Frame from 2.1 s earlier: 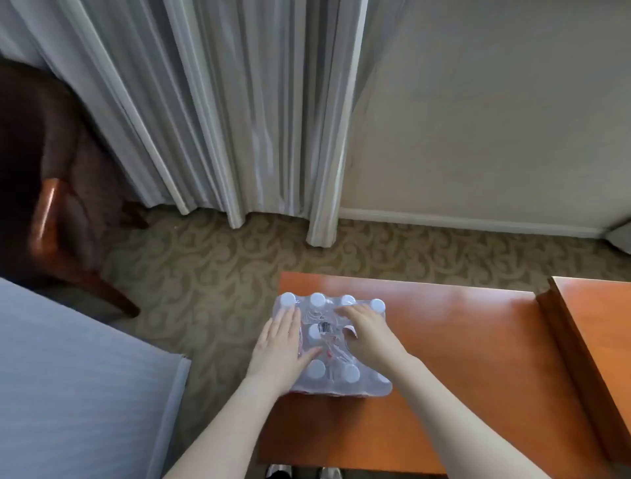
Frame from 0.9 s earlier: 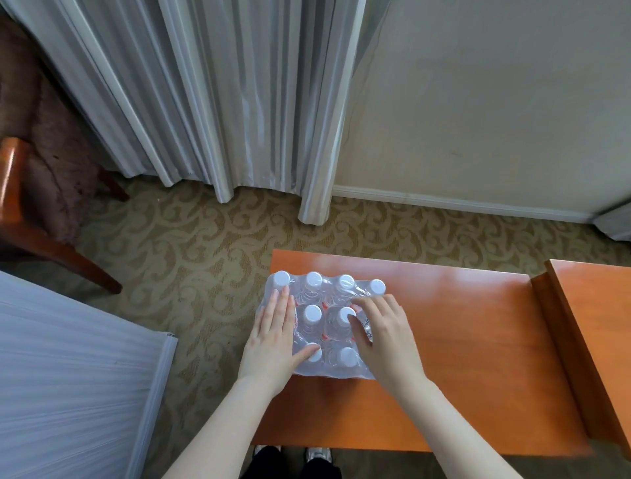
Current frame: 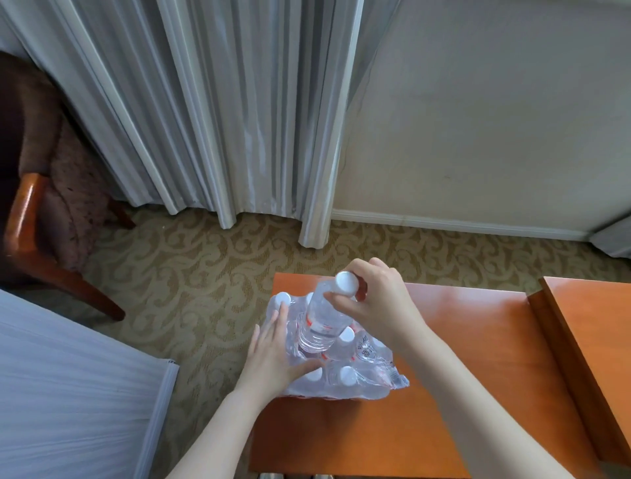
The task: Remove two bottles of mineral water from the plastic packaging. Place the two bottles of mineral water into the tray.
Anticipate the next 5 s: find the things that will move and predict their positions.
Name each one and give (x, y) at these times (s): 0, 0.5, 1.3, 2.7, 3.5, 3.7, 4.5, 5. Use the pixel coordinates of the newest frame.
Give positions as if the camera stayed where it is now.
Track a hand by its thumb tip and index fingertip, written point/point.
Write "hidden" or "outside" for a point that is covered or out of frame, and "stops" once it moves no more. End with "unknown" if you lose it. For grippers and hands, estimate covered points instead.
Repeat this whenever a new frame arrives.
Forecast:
clear water bottle with white cap: (324, 318) (337, 276) (309, 298) (408, 250) outside hidden hidden hidden
clear water bottle with white cap: (344, 341) (344, 341) (343, 339) (567, 291) hidden hidden hidden hidden
left hand: (327, 357)/(285, 299) (362, 290)/(356, 273) (334, 278)/(322, 272) (455, 194)/(423, 202) outside unknown
right hand: (326, 294)/(348, 289) (323, 274)/(352, 262) (336, 343)/(347, 331) (544, 213)/(522, 214) unknown

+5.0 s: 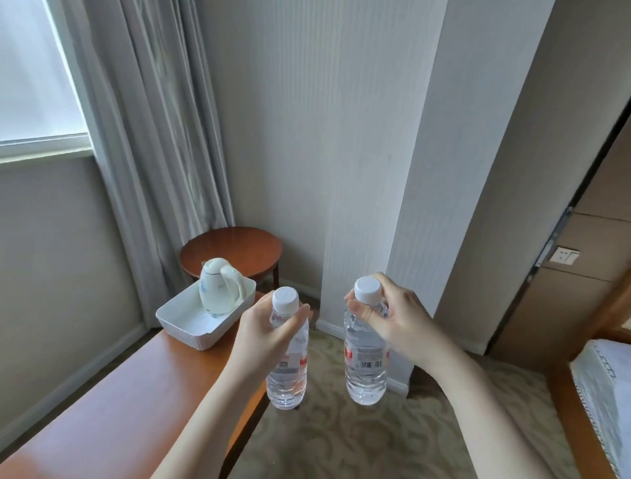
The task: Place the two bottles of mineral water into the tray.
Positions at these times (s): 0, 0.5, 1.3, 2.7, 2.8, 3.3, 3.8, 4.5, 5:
clear water bottle with white cap: (287, 354) (262, 291) (250, 308) (246, 313) (245, 313) (221, 292) (186, 275) (174, 289) (174, 293)
clear water bottle with white cap: (367, 345) (302, 275) (265, 293) (256, 304) (255, 305) (238, 276) (199, 262) (185, 279) (184, 281)
left hand: (306, 305)/(299, 315) (270, 265)/(267, 271) (259, 298)/(245, 297) (271, 320)/(254, 317) (266, 321)/(253, 315) (216, 279)/(206, 284) (180, 259)/(170, 263) (167, 280)/(160, 284) (172, 282)/(157, 284)
right hand: (350, 299)/(353, 297) (288, 262)/(290, 258) (262, 295)/(254, 289) (253, 304)/(247, 300) (252, 304)/(246, 300) (231, 275)/(233, 265) (189, 255)/(192, 249) (176, 276)/(178, 271) (179, 282)/(176, 272)

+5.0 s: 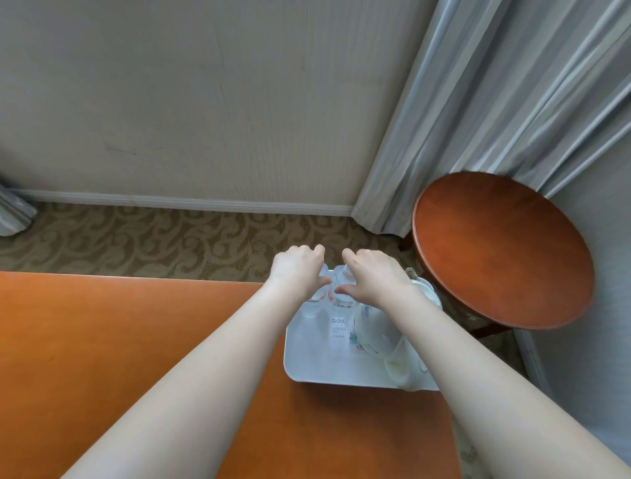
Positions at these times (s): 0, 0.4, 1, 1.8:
left hand: (329, 273)/(312, 255) (315, 268)/(311, 255) (326, 255)/(310, 257) (327, 260)/(307, 258)
right hand: (335, 284)/(350, 261) (344, 273)/(347, 261) (342, 256)/(358, 255) (339, 263)/(357, 258)

